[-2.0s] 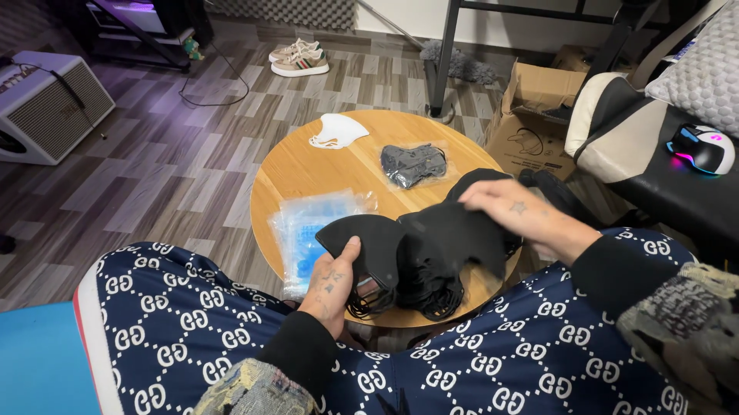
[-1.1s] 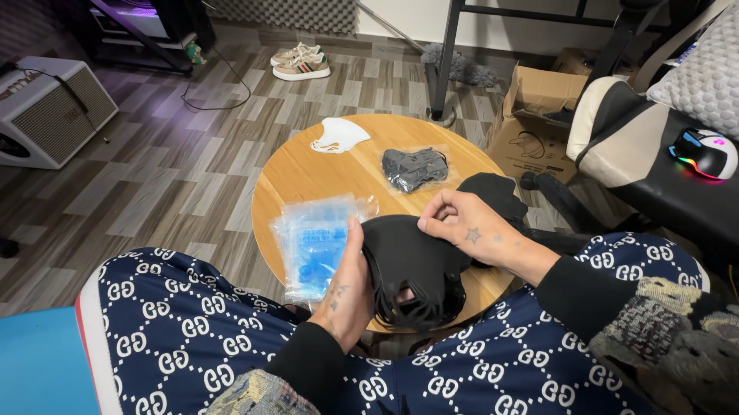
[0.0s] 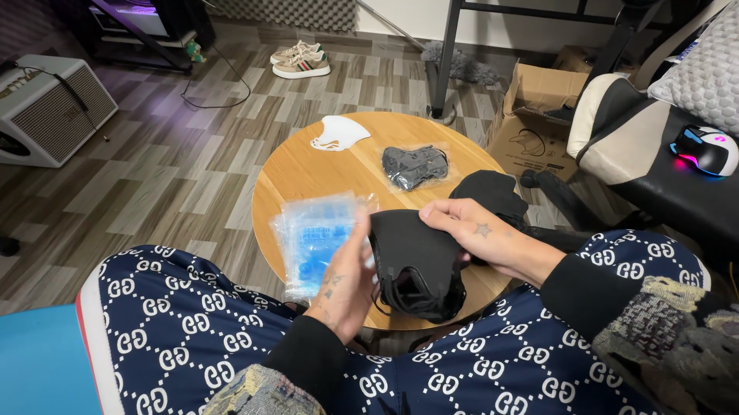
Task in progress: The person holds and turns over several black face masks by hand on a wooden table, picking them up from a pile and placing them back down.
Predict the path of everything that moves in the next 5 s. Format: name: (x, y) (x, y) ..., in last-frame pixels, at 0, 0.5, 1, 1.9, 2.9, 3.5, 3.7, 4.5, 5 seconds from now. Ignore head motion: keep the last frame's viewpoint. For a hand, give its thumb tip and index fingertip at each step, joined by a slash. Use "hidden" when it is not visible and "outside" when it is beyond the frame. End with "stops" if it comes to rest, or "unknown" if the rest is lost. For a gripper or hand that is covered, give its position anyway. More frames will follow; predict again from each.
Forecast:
stack of black face masks: (413, 256) (380, 263) (383, 261) (375, 250) (409, 260) (411, 261) (412, 261) (383, 261) (376, 259)
black face mask: (413, 249) (380, 256) (383, 254) hidden hidden hidden hidden hidden hidden
black face mask: hidden (435, 239) (435, 239) (417, 269) (412, 253) (411, 252) (412, 252) (383, 253) (376, 251)
left hand: (367, 210)/(388, 214) (383, 242)/(381, 259) (384, 245)/(380, 258) (391, 237)/(393, 251) (399, 222)/(390, 238) (364, 225)/(375, 214) (364, 223)/(376, 214) (381, 242)/(384, 262) (374, 243)/(378, 257)
right hand: (423, 215)/(418, 234) (444, 233)/(442, 219) (446, 246)/(452, 210) (427, 247)/(422, 242) (416, 228)/(415, 218) (418, 224)/(413, 240) (416, 224)/(413, 241) (443, 237)/(443, 216) (446, 248)/(450, 213)

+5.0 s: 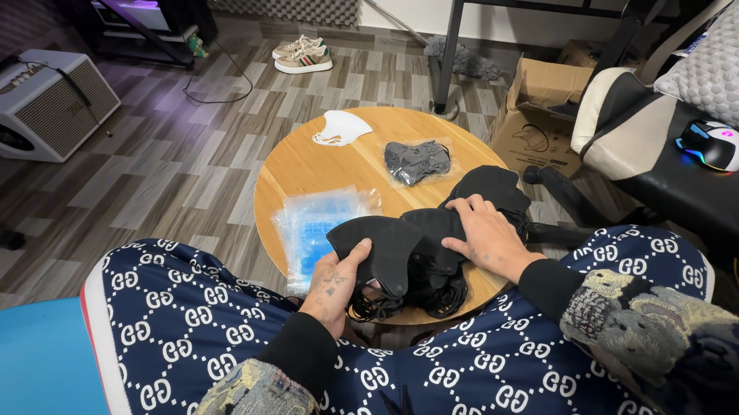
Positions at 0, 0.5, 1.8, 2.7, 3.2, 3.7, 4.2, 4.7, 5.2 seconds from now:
stack of black face masks: (376, 255) (375, 254) (410, 261) (408, 254) (407, 253) (390, 255) (381, 256) (380, 256) (371, 251)
black face mask: (434, 234) (440, 236) (417, 249) (408, 245) (407, 243) (390, 246) (381, 248) (380, 248) hidden
black face mask: hidden hidden hidden hidden hidden hidden (439, 236) (439, 236) (458, 228)
left hand: (375, 239)/(378, 253) (372, 238)/(375, 253) (378, 199)/(393, 222) (358, 215)/(376, 208) (363, 202)/(381, 215) (393, 238)/(394, 251) (380, 240)/(381, 244) (380, 241)/(380, 244) (375, 235)/(374, 242)
right hand: (447, 245)/(451, 209) (454, 223)/(460, 213) (418, 222)/(420, 215) (416, 213)/(414, 239) (416, 209)/(416, 230) (429, 210)/(425, 222) (451, 252)/(455, 213) (452, 247)/(461, 211) (478, 200)/(475, 199)

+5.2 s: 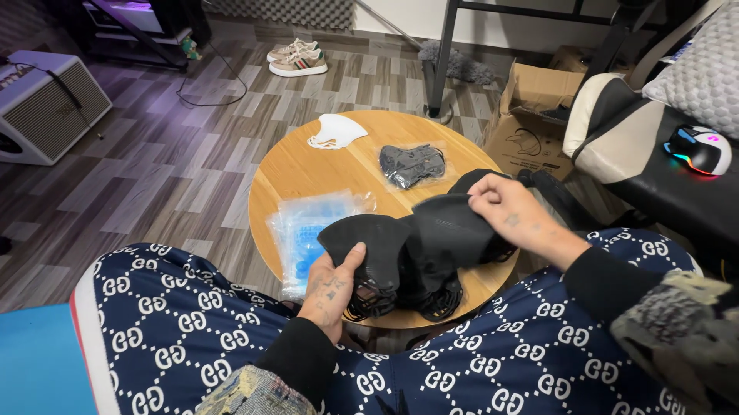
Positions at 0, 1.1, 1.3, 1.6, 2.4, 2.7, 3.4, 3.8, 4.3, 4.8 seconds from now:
stack of black face masks: (366, 254) (401, 262) (401, 263) (404, 262) (408, 259) (407, 260) (399, 255) (374, 253) (380, 256) (373, 252)
black face mask: (453, 231) (411, 253) (410, 253) (412, 253) (408, 251) (407, 252) (399, 246) (374, 245) (380, 248) (373, 244)
black face mask: hidden hidden hidden hidden hidden hidden hidden (435, 239) (435, 239) (465, 228)
left hand: (370, 238)/(369, 244) (399, 245)/(408, 243) (396, 246)/(407, 245) (375, 225)/(404, 238) (362, 221)/(369, 212) (362, 218)/(376, 211) (396, 242)/(398, 252) (372, 240)/(371, 246) (376, 246)/(378, 251) (366, 244)/(374, 244)
right hand: (472, 202)/(469, 202) (415, 228)/(425, 232) (415, 226)/(425, 230) (414, 223)/(425, 227) (419, 223)/(412, 242) (409, 218)/(402, 242) (421, 211)/(414, 228) (446, 250)/(447, 219) (449, 250)/(458, 216) (483, 203)/(479, 204)

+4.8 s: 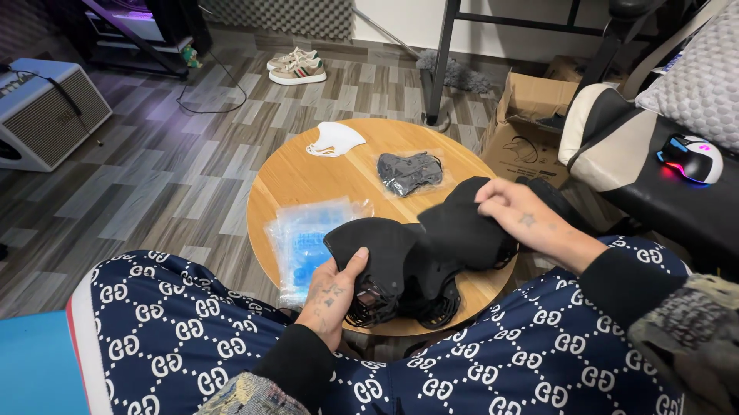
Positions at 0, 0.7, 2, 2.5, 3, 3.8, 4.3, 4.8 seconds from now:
stack of black face masks: (372, 257) (395, 265) (402, 261) (399, 260) (390, 260) (376, 262) stops
black face mask: (462, 233) (404, 257) (401, 252) (399, 251) (390, 252) (376, 254) stops
black face mask: hidden hidden hidden hidden hidden (428, 248) (428, 248) (446, 239)
left hand: (364, 249)/(373, 249) (391, 256)/(398, 250) (355, 218)/(369, 210) (351, 213)/(371, 214) (380, 253)/(386, 256) (368, 254)/(377, 256) (368, 254)/(376, 255) (365, 246)/(367, 252)
right hand: (480, 208)/(476, 209) (413, 227)/(422, 231) (417, 222)/(404, 241) (414, 223)/(406, 242) (421, 219)/(414, 240) (440, 251)/(442, 232) (433, 257)/(438, 231) (457, 222)/(458, 211)

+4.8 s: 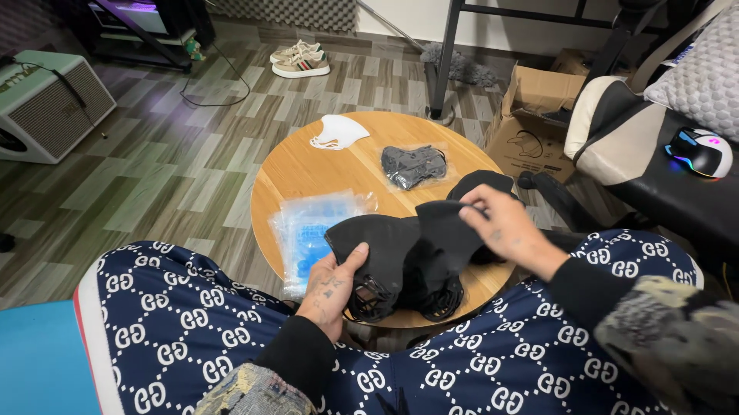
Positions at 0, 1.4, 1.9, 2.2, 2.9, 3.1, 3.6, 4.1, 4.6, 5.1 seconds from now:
stack of black face masks: (374, 254) (406, 257) (406, 253) (404, 254) (408, 254) (402, 257) (366, 260) (369, 260) (367, 259) (384, 259)
black face mask: (448, 233) (413, 250) (408, 245) (403, 243) (408, 245) (402, 248) (366, 252) (369, 252) (367, 251) hidden
black face mask: hidden hidden hidden hidden hidden hidden (429, 243) (429, 243) (440, 233) (402, 254)
left hand: (367, 239)/(368, 245) (374, 213)/(396, 231) (385, 224)/(403, 241) (353, 213)/(367, 200) (406, 235)/(409, 249) (397, 241)/(402, 250) (364, 240)/(366, 260) (368, 245)/(370, 261) (368, 239)/(370, 257) (388, 238)/(392, 254)
right hand: (460, 215)/(461, 205) (415, 221)/(420, 213) (408, 215)/(410, 239) (413, 216)/(405, 238) (413, 218)/(410, 233) (413, 214)/(413, 238) (443, 259)/(449, 227) (451, 240)/(458, 223) (463, 212)/(458, 206) (415, 231)/(415, 227)

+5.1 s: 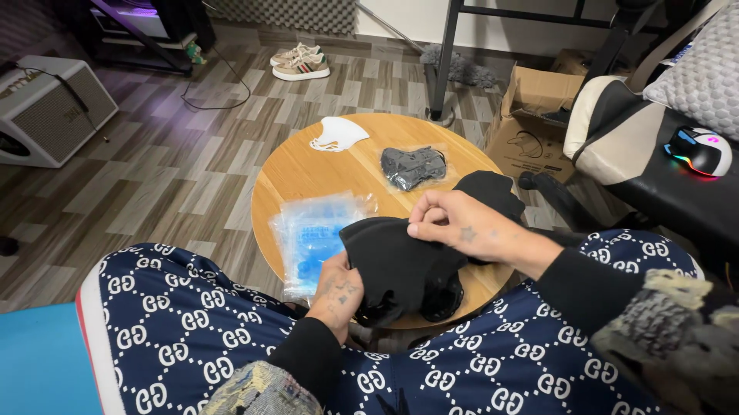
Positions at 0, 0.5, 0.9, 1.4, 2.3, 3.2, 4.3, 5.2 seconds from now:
stack of black face masks: (383, 261) (405, 260) (406, 252) (408, 257) (424, 238) (430, 236) (432, 230) (428, 197)
black face mask: (402, 256) (413, 252) (408, 244) (408, 248) (425, 232) (430, 229) (433, 224) (421, 189)
clear plastic bag with blue print: (319, 242) (319, 242) (319, 242) (319, 242) (319, 242) (332, 247) (335, 242) (346, 248)
left hand: (388, 240)/(392, 256) (370, 213)/(391, 239) (392, 226)/(401, 241) (363, 212)/(378, 205) (391, 228)/(376, 231) (314, 247)/(290, 243) (324, 217)/(302, 210) (391, 220)/(386, 205)
right hand: (415, 233)/(415, 229) (420, 228)/(423, 222) (418, 221)/(416, 232) (421, 221)/(413, 243) (436, 229)/(431, 226) (444, 223)/(439, 223) (441, 219)/(437, 213) (421, 199)/(419, 182)

